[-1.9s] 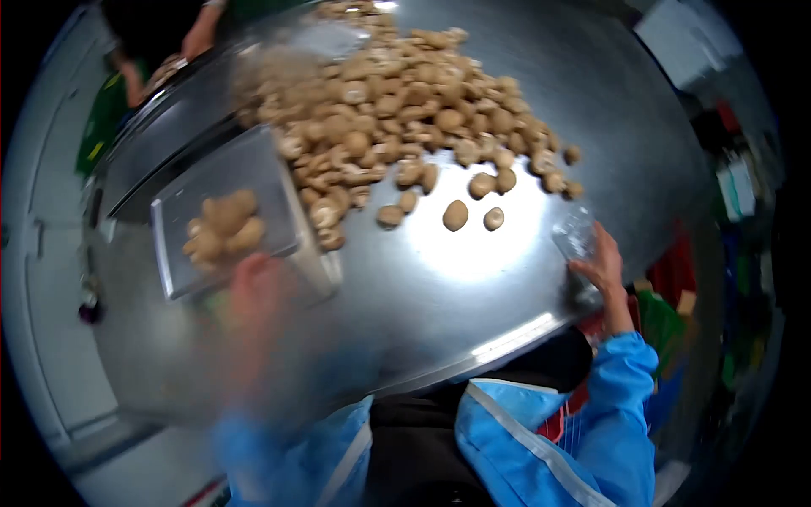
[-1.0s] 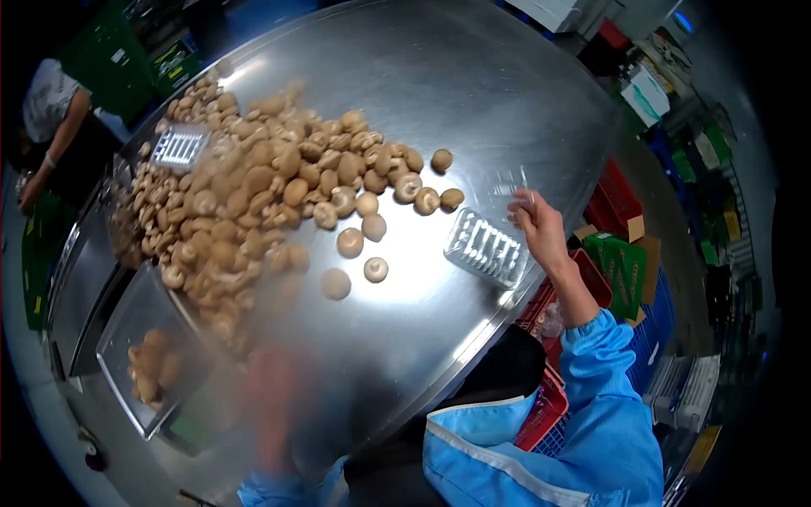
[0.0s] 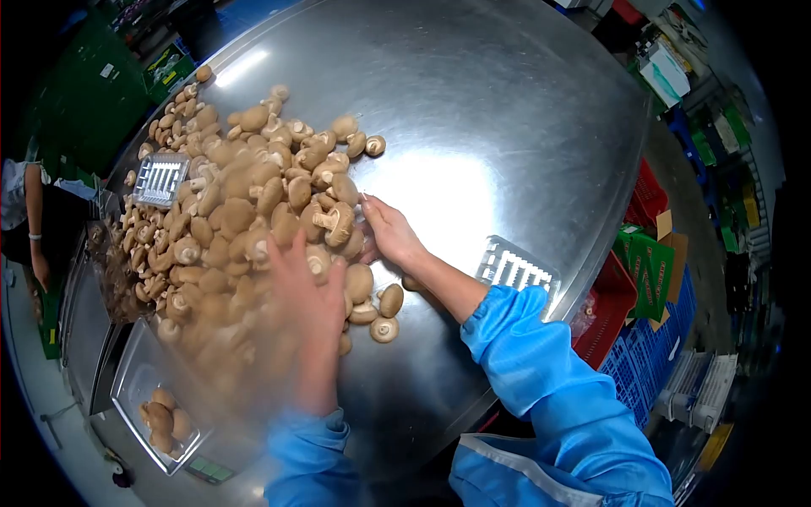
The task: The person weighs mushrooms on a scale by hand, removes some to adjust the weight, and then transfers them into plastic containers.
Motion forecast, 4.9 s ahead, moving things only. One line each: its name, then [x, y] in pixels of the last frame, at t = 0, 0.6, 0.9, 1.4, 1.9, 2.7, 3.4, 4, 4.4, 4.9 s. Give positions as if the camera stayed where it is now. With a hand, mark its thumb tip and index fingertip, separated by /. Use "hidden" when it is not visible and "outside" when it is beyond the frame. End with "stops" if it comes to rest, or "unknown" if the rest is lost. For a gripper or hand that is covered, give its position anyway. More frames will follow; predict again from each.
clear plastic tray: [345, 231] [339, 317] [343, 376] [355, 425] [341, 425] [204, 446] [154, 431] [156, 432] [160, 418] [162, 410]
left hand: [335, 263]/[301, 233] [294, 388]/[248, 353] [287, 416]/[255, 385] [346, 441]/[318, 414] [338, 445]/[305, 416] [183, 441]/[160, 421] [139, 425]/[121, 410] [146, 436]/[136, 419] [148, 428]/[140, 416] [185, 484]/[183, 474]
right hand: [367, 205]/[356, 199] [372, 297]/[356, 283] [382, 356]/[362, 350] [388, 397]/[374, 376] [372, 400]/[360, 379] [225, 434]/[227, 402] [203, 445]/[199, 423] [178, 428]/[153, 397] [183, 435]/[160, 398] [341, 480]/[318, 460]

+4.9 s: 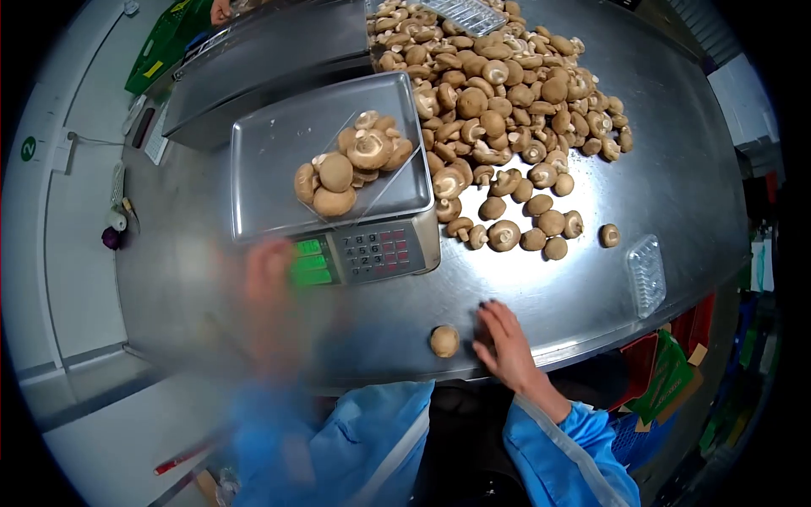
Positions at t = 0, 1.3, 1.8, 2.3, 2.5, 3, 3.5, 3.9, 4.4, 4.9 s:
clear plastic tray: hidden hidden hidden hidden [647, 267] [548, 353] [506, 322] [510, 196] [517, 182] [479, 193]
left hand: [283, 259]/[288, 246] [507, 302]/[512, 262] [512, 311]/[519, 280] [504, 323]/[514, 296] [503, 323]/[515, 300] [510, 337]/[514, 321] [462, 323]/[465, 312] [471, 199]/[473, 192] [488, 197]/[490, 180] [435, 220]/[429, 185]
right hand: [480, 343]/[484, 309] [635, 294]/[664, 267] [638, 294]/[667, 269] [637, 296]/[666, 273] [636, 295]/[663, 274] [588, 339]/[578, 329] [537, 321]/[538, 300] [548, 200]/[541, 188] [561, 199]/[558, 185] [541, 213]/[536, 191]

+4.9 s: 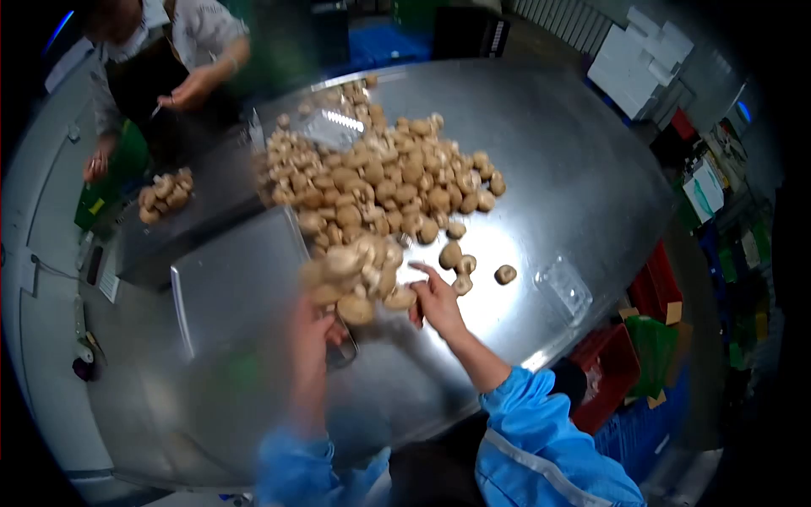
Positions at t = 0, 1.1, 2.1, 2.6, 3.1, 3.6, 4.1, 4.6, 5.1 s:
clear plastic tray: [360, 285] [255, 300] [270, 300] [273, 288] [285, 297] stops
left hand: [329, 316]/[320, 292] [240, 298]/[225, 268] [290, 329]/[262, 268] [291, 325]/[253, 265] [355, 356]/[341, 311] [396, 366]/[393, 334] [413, 368]/[411, 339] [420, 369]/[419, 348] [418, 364]/[417, 347]
right hand: [414, 283]/[408, 267] [327, 308]/[321, 288] [284, 319]/[279, 281] [397, 310]/[393, 303] [559, 315]/[577, 280] [558, 305]/[577, 274] [558, 307]/[576, 274] [556, 297]/[574, 278] [579, 293]/[583, 270]

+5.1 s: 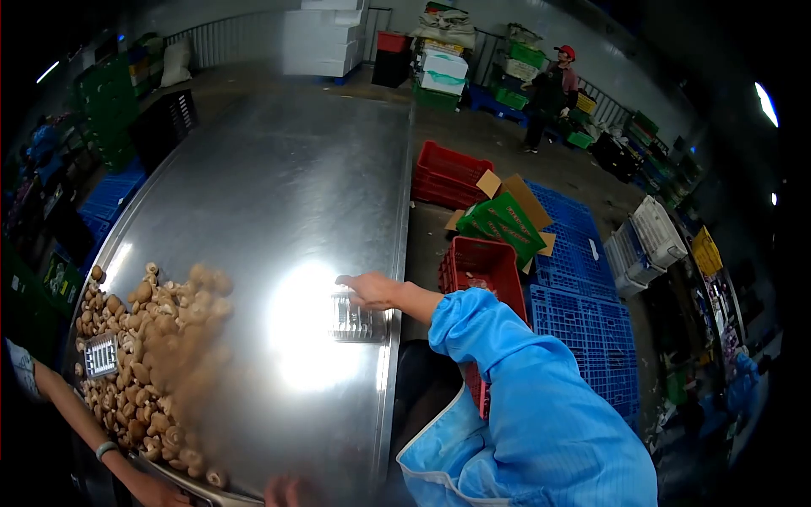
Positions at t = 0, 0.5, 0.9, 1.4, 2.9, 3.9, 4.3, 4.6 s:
clear plastic tray: [352, 298] [292, 261] [218, 249] [204, 276] [226, 449] outside outside outside
left hand: [291, 487]/[279, 476] [220, 438]/[202, 426] [184, 373]/[162, 363] [180, 355]/[154, 346] [191, 466]/[182, 451] outside outside outside
right hand: [354, 304]/[341, 280] [284, 252]/[271, 235] [224, 244]/[217, 235] [204, 263]/[197, 264] [239, 417]/[237, 422] [192, 502]/[192, 495] outside outside

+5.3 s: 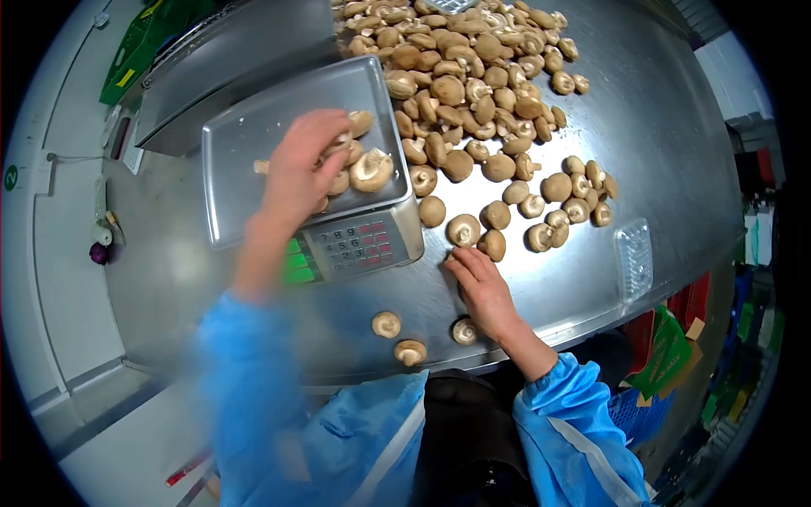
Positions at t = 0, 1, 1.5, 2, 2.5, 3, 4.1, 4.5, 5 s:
clear plastic tray: hidden hidden hidden hidden hidden hidden [638, 253] [650, 197] [580, 195]
brown mushroom: [332, 142] [382, 290] [382, 290] [382, 290] [398, 311] hidden hidden hidden hidden
brown mushroom: [492, 245] [489, 238] [325, 140] [338, 134] [338, 134] hidden hidden hidden hidden
brown mushroom: [385, 324] [385, 324] [385, 324] [385, 324] [400, 335] [456, 306] [458, 302] [459, 301] [495, 252]
brown mushroom: [409, 352] [409, 352] [409, 352] [409, 352] [423, 360] [477, 337] [496, 342] [492, 343] [529, 261]
left hand: [340, 156]/[347, 122] [304, 188]/[282, 146] [315, 192]/[288, 148] [332, 271]/[308, 228] [417, 361]/[411, 316] [455, 312]/[454, 281] [484, 345]/[487, 301] [467, 355]/[465, 305] [500, 268]/[478, 218]
right hand: [465, 283]/[451, 262] [485, 242]/[506, 208] [331, 175]/[322, 135] [470, 201]/[473, 168] [636, 250]/[658, 232] [626, 266]/[653, 245] [648, 276]/[663, 257] [661, 218]/[669, 199] [605, 195]/[600, 174]

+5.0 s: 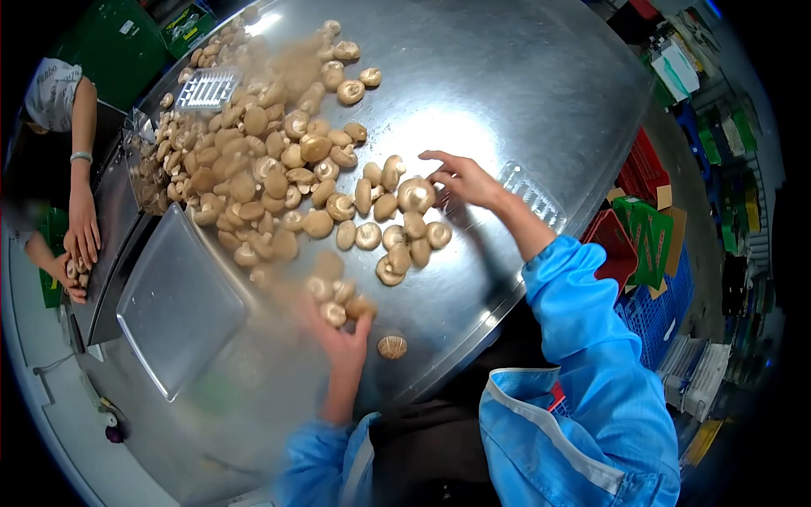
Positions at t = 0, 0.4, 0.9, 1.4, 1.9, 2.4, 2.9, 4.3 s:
clear plastic tray: [416, 190] [350, 250] [340, 277] [331, 289] [258, 306] [189, 322] stops
brown mushroom: hidden hidden hidden hidden hidden [164, 326] [164, 324] [143, 348]
left hand: [364, 314]/[310, 289] [295, 257]/[276, 232] [250, 282]/[268, 245] [287, 314]/[272, 273] [201, 338]/[202, 313] [138, 320]/[157, 303] [144, 338]/[144, 308] [146, 352]/[131, 337]
right hand: [435, 175]/[420, 158] [366, 209]/[355, 207] [370, 233]/[354, 250] [360, 245]/[342, 256] [279, 276]/[266, 284] [227, 338]/[229, 312] [300, 350]/[293, 345] [308, 367]/[301, 363]

